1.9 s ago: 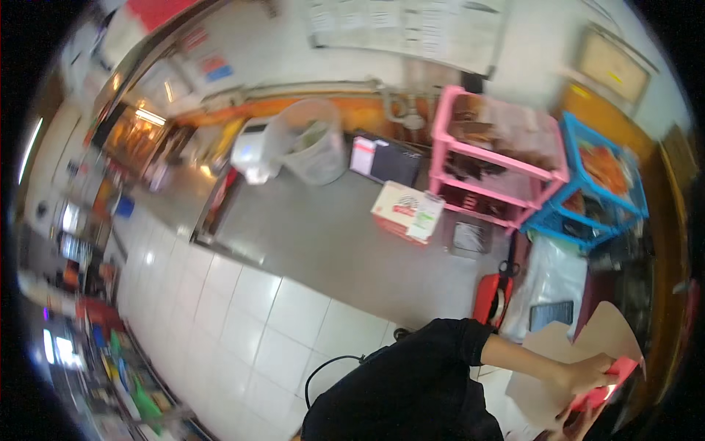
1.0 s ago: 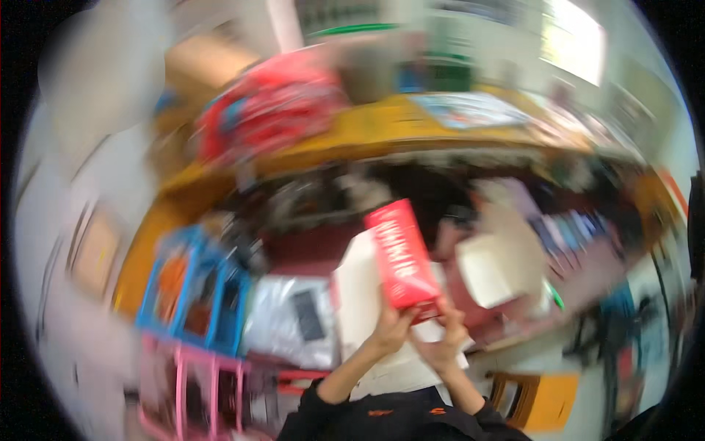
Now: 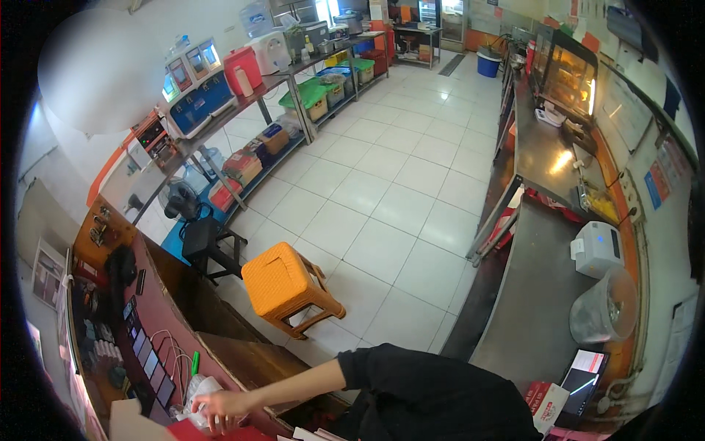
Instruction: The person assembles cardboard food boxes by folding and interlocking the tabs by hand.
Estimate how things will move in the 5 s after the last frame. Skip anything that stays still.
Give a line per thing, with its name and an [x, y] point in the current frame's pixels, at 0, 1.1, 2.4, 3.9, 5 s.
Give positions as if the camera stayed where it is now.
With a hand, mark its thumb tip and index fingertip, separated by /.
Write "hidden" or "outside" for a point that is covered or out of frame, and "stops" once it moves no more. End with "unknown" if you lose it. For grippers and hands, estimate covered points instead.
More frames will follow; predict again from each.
red and white cardboard food box: [145, 428] outside outside outside outside
left hand: [222, 440]/[206, 424] outside outside outside outside
right hand: [205, 417]/[197, 415] outside outside outside outside

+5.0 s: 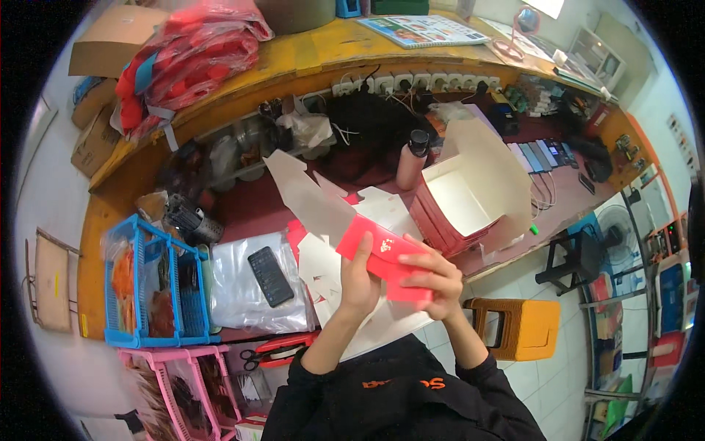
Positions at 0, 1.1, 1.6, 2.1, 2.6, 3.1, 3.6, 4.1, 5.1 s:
red and white cardboard food box: [361, 245] [365, 229] [392, 252] [405, 247] [377, 241] [382, 230] [448, 185] [467, 181] [465, 193]
left hand: [360, 236]/[367, 225] [339, 265]/[325, 234] [382, 249]/[387, 232] [385, 233]/[390, 219] [392, 245]/[407, 231] [420, 243]/[411, 204] [433, 249]/[439, 232] [492, 219]/[501, 204] [453, 163]/[459, 152]
right hand: [417, 307]/[410, 282] [417, 239]/[414, 205] [400, 283]/[390, 260] [399, 280]/[406, 255] [410, 265]/[440, 232] [417, 256]/[449, 223] [506, 210]/[496, 197] [485, 243]/[482, 233] [466, 239]/[475, 221]

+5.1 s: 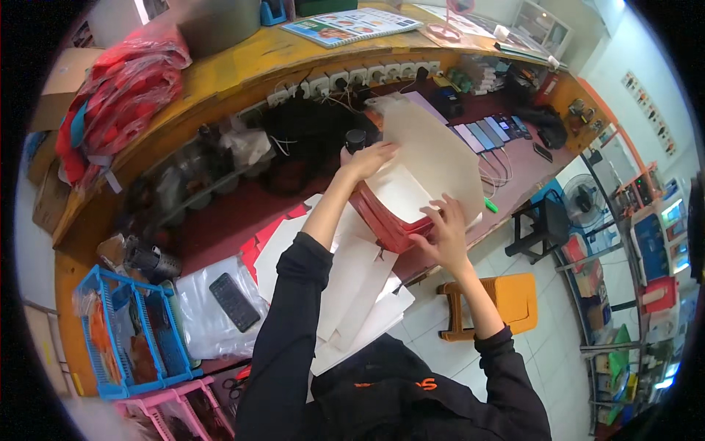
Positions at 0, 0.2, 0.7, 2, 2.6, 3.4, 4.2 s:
red and white cardboard food box: [336, 276] [336, 276] [326, 255] [290, 286] [293, 249] [356, 281] [346, 266]
left hand: [394, 158]/[400, 144] [374, 203]/[344, 181] [365, 307]/[363, 285] [301, 294]/[318, 276] [326, 267]/[326, 245] [360, 249]/[363, 236] [351, 249]/[354, 230]
right hand: [418, 234]/[424, 214] [407, 237]/[410, 226] [369, 296]/[381, 265] [376, 285]/[367, 256] [361, 283]/[373, 236] [399, 295]/[388, 257] [369, 281]/[379, 257]

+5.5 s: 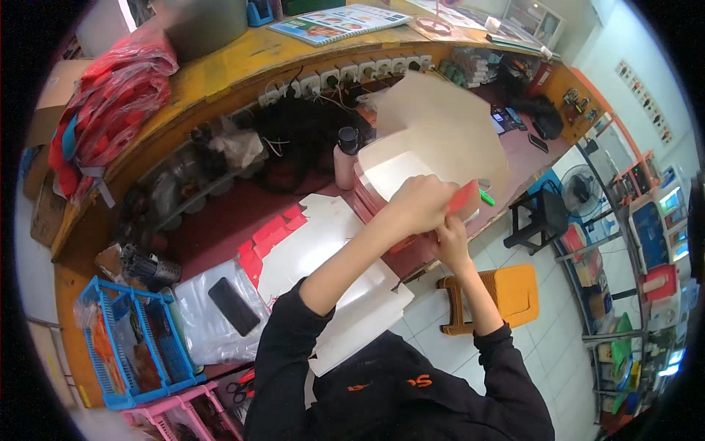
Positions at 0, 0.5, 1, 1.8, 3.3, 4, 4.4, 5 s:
red and white cardboard food box: [413, 165] [403, 168] [414, 187] [402, 182] stops
left hand: [440, 207]/[447, 191] [433, 210]/[447, 173] [411, 166]/[417, 150] [387, 325]/[387, 302] [373, 324]/[372, 323] stops
right hand: [435, 230]/[430, 217] [430, 234]/[423, 223] [433, 220]/[437, 204] [414, 243]/[423, 227] [401, 271]/[397, 248] [400, 271]/[398, 247] stops

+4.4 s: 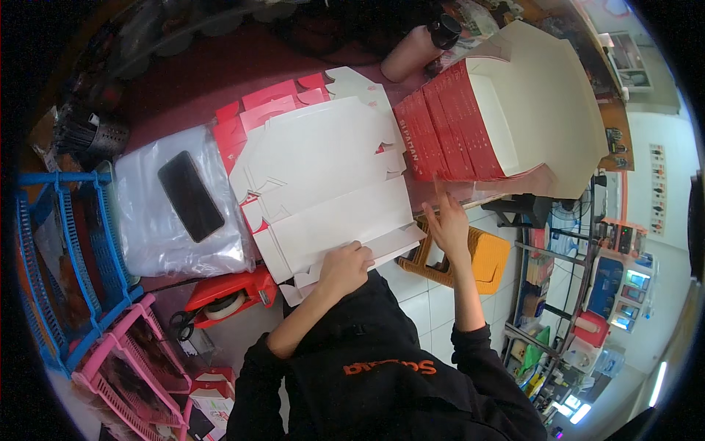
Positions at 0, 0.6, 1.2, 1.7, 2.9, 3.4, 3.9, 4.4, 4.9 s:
right hand: [426, 205]/[438, 176] [431, 203]/[443, 174] [435, 201]/[448, 173] [439, 199]/[452, 171] [446, 206]/[456, 176] [453, 217]/[468, 195] [450, 224]/[466, 202] [450, 227]/[467, 205] [453, 228]/[470, 206]

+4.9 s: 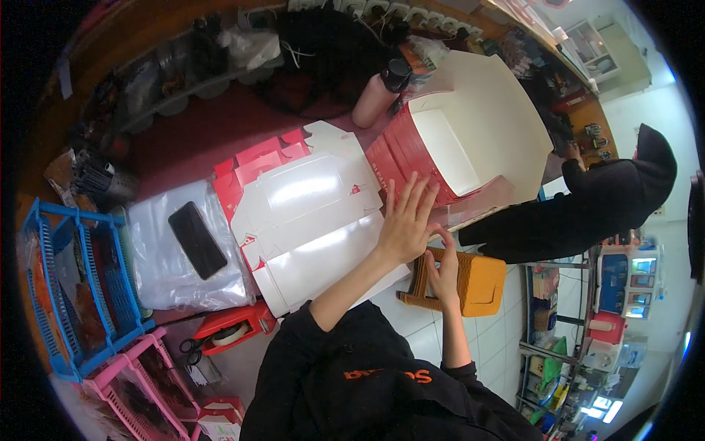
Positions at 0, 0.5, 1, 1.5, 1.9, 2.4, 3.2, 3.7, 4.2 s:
red and white cardboard food box: [451, 144] [451, 144] [456, 142] [485, 6] outside outside stops
red and white cardboard food box: [314, 224] [314, 224] [314, 224] [314, 219] [307, 215] [337, 145] [357, 209] [310, 188] [329, 187]
stack of nested red food boxes: [415, 158] [415, 158] [421, 162] outside outside outside stops
left hand: [440, 226]/[435, 185] [392, 284]/[398, 250] [358, 279]/[357, 271] [358, 267]/[347, 266] [346, 254]/[338, 258] [345, 272]/[342, 208] [373, 223]/[387, 210] [315, 249]/[336, 223] [399, 244]/[396, 227]
right hand: [429, 252]/[442, 230] [441, 244]/[455, 224] [436, 172]/[438, 170] [577, 16]/[569, 9] outside [372, 275]/[404, 152] [401, 303]/[401, 281] [412, 253]/[425, 222] [393, 276]/[424, 212]

